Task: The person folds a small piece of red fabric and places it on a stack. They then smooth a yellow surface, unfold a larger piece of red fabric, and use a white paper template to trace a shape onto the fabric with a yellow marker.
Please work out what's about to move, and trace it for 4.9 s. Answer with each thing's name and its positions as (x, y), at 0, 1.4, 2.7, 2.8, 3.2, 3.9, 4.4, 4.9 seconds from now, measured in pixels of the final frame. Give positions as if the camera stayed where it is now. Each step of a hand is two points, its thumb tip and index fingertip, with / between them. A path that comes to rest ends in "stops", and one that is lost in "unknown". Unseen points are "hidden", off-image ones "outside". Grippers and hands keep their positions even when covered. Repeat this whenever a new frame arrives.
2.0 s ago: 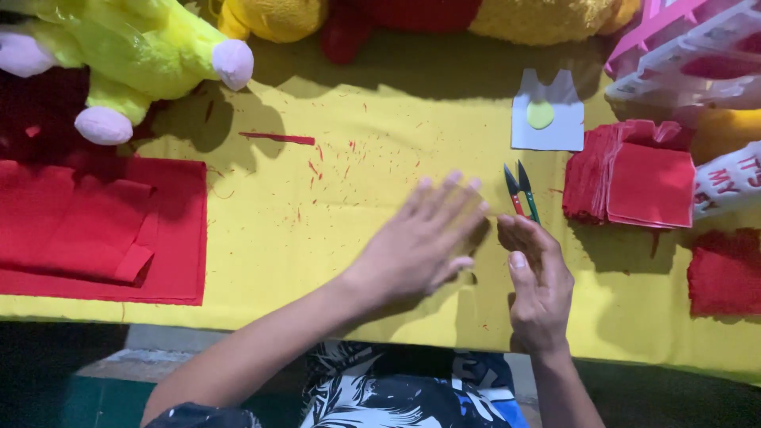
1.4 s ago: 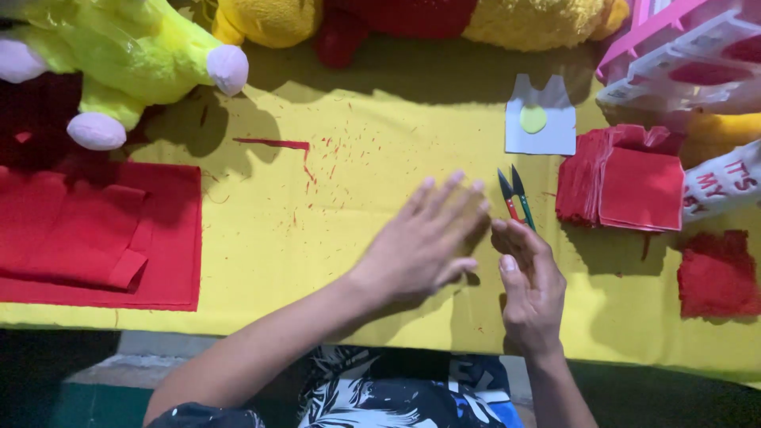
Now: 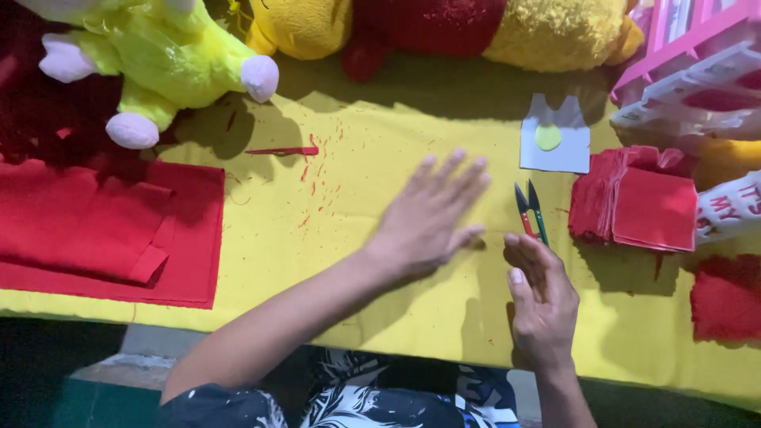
left hand: (484, 229)/(488, 174) (392, 249)/(352, 194) (379, 275)/(335, 217) (438, 331)/(428, 265) (361, 306)/(324, 246) (407, 312)/(371, 250) (384, 267)/(346, 212) (389, 248)/(357, 194)
right hand: (517, 272)/(523, 239) (478, 278)/(484, 235) (475, 321)/(499, 264) (461, 334)/(479, 269) (482, 343)/(505, 282) (457, 336)/(480, 272) (483, 312)/(516, 254) (499, 285)/(531, 233)

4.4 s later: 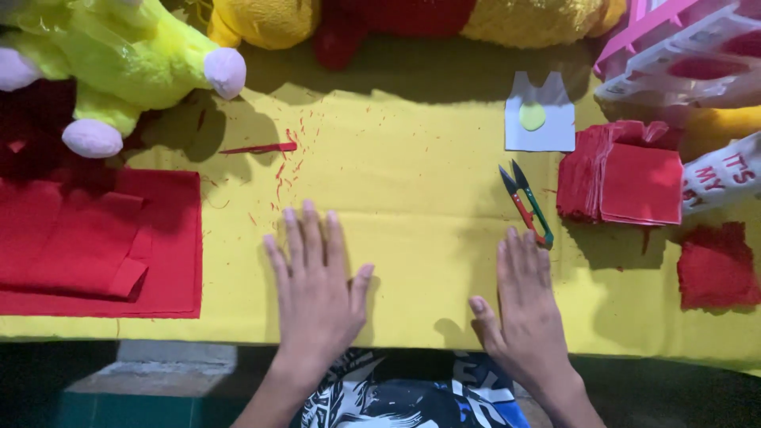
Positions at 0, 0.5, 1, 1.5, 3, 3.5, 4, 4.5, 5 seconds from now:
thin red fabric scrap strip: (262, 149) (262, 149) (262, 149) (262, 149) (242, 147) (246, 146) (246, 146) (246, 146) (235, 151)
left hand: (373, 262)/(329, 209) (376, 242)/(339, 188) (380, 227)/(345, 174) (399, 212)/(387, 156) (361, 140)/(326, 92) (392, 136)/(354, 92) (416, 161)/(398, 110) (397, 175)/(383, 126) (335, 173)/(322, 127)
right hand: (475, 300)/(506, 239) (490, 271)/(519, 216) (471, 264)/(502, 207) (444, 258)/(463, 199) stops

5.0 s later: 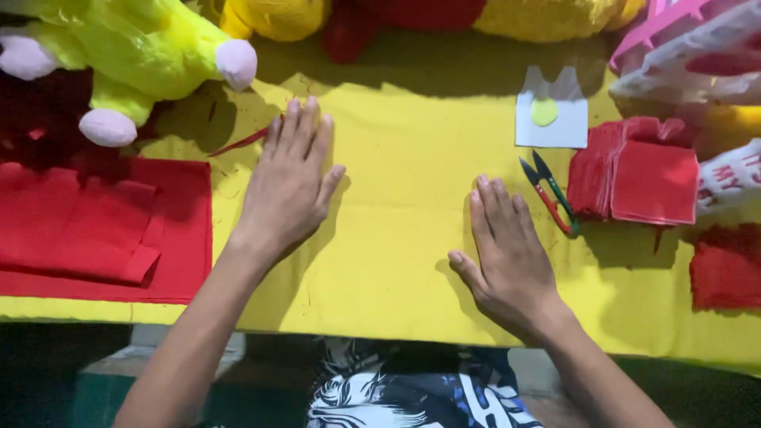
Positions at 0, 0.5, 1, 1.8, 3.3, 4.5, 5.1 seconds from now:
long piece of red fabric: (76, 226) (76, 226) (76, 226) (76, 226) (76, 226) (69, 157) (178, 157)
thin red fabric scrap strip: (243, 143) (235, 123) stops
left hand: (341, 166)/(329, 119) (334, 303)/(347, 252) (320, 292)/(321, 233) (295, 208)/(289, 150) (180, 257)/(161, 235) outside outside
right hand: (446, 255)/(470, 196) (451, 256)/(469, 195) (451, 257)/(470, 197) (448, 256)/(467, 195) (374, 259)/(371, 199) outside (379, 129)/(386, 127)

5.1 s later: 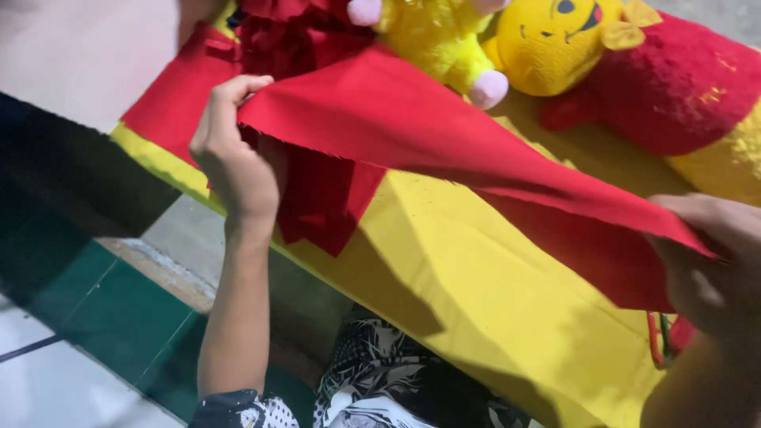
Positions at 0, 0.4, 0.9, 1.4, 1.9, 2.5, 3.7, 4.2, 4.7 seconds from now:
long piece of red fabric: (392, 131) (462, 126) (462, 232) (471, 242) (458, 258) (466, 210) (438, 231) (470, 245) (540, 285)
red and green thread snips: (658, 333) (658, 333) (658, 333) (658, 333) hidden hidden (645, 379) (632, 363) (608, 363)
left hand: (244, 98)/(260, 78) (408, 123)/(367, 29) (429, 273)/(454, 261) (387, 221)/(423, 214) (446, 246)/(435, 228) (414, 186)/(406, 185) (381, 208)/(392, 179) (469, 256)/(465, 237) (591, 263)/(623, 257)

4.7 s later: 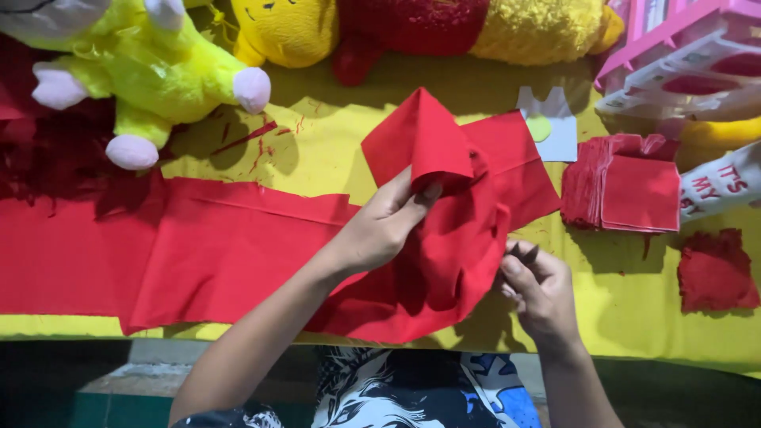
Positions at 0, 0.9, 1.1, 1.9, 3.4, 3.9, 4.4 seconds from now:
long piece of red fabric: (410, 238) (341, 218) (338, 222) (356, 222) (341, 226) stops
red and green thread snips: (497, 278) (457, 300) (452, 313) (469, 320) (576, 254) (575, 259) (580, 259)
left hand: (427, 200)/(449, 179) (222, 222)/(216, 175) (364, 284)/(358, 253) (397, 276)/(388, 272) (495, 268)/(500, 205) (515, 177)/(532, 149) (535, 132)/(539, 119)
right hand: (504, 258)/(492, 252) (452, 302)/(426, 288) (453, 303)/(423, 283) (469, 311)/(442, 302) (568, 263)/(577, 231) (565, 266)/(576, 234) (569, 261)/(583, 234)

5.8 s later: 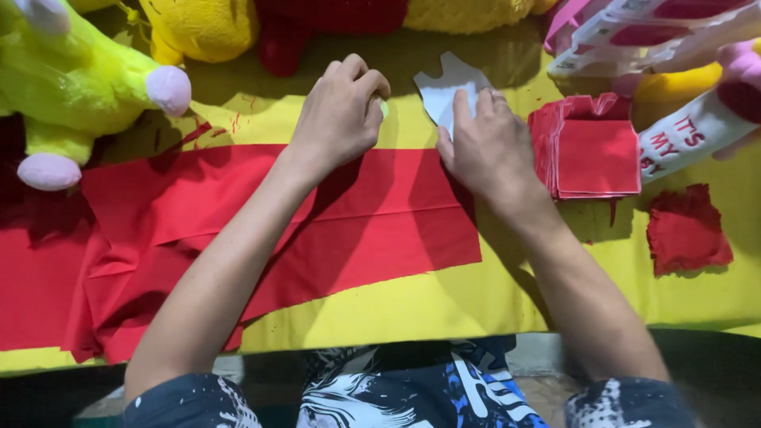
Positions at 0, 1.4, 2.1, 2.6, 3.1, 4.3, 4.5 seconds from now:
white paper template: (454, 95) (431, 184) stops
pale yellow oval marking chalk: (382, 109) (374, 108) (374, 108) (374, 108) (374, 108) (396, 105) (422, 133)
left hand: (373, 102)/(381, 95) (420, 223)/(420, 185) (427, 226)/(422, 189) (420, 230)/(443, 186) stops
right hand: (444, 128)/(465, 102) (466, 171)/(456, 156) (463, 173)/(454, 161) (480, 164)/(463, 145) (495, 156)/(490, 136) (390, 117)/(386, 96) (417, 140)/(400, 130)

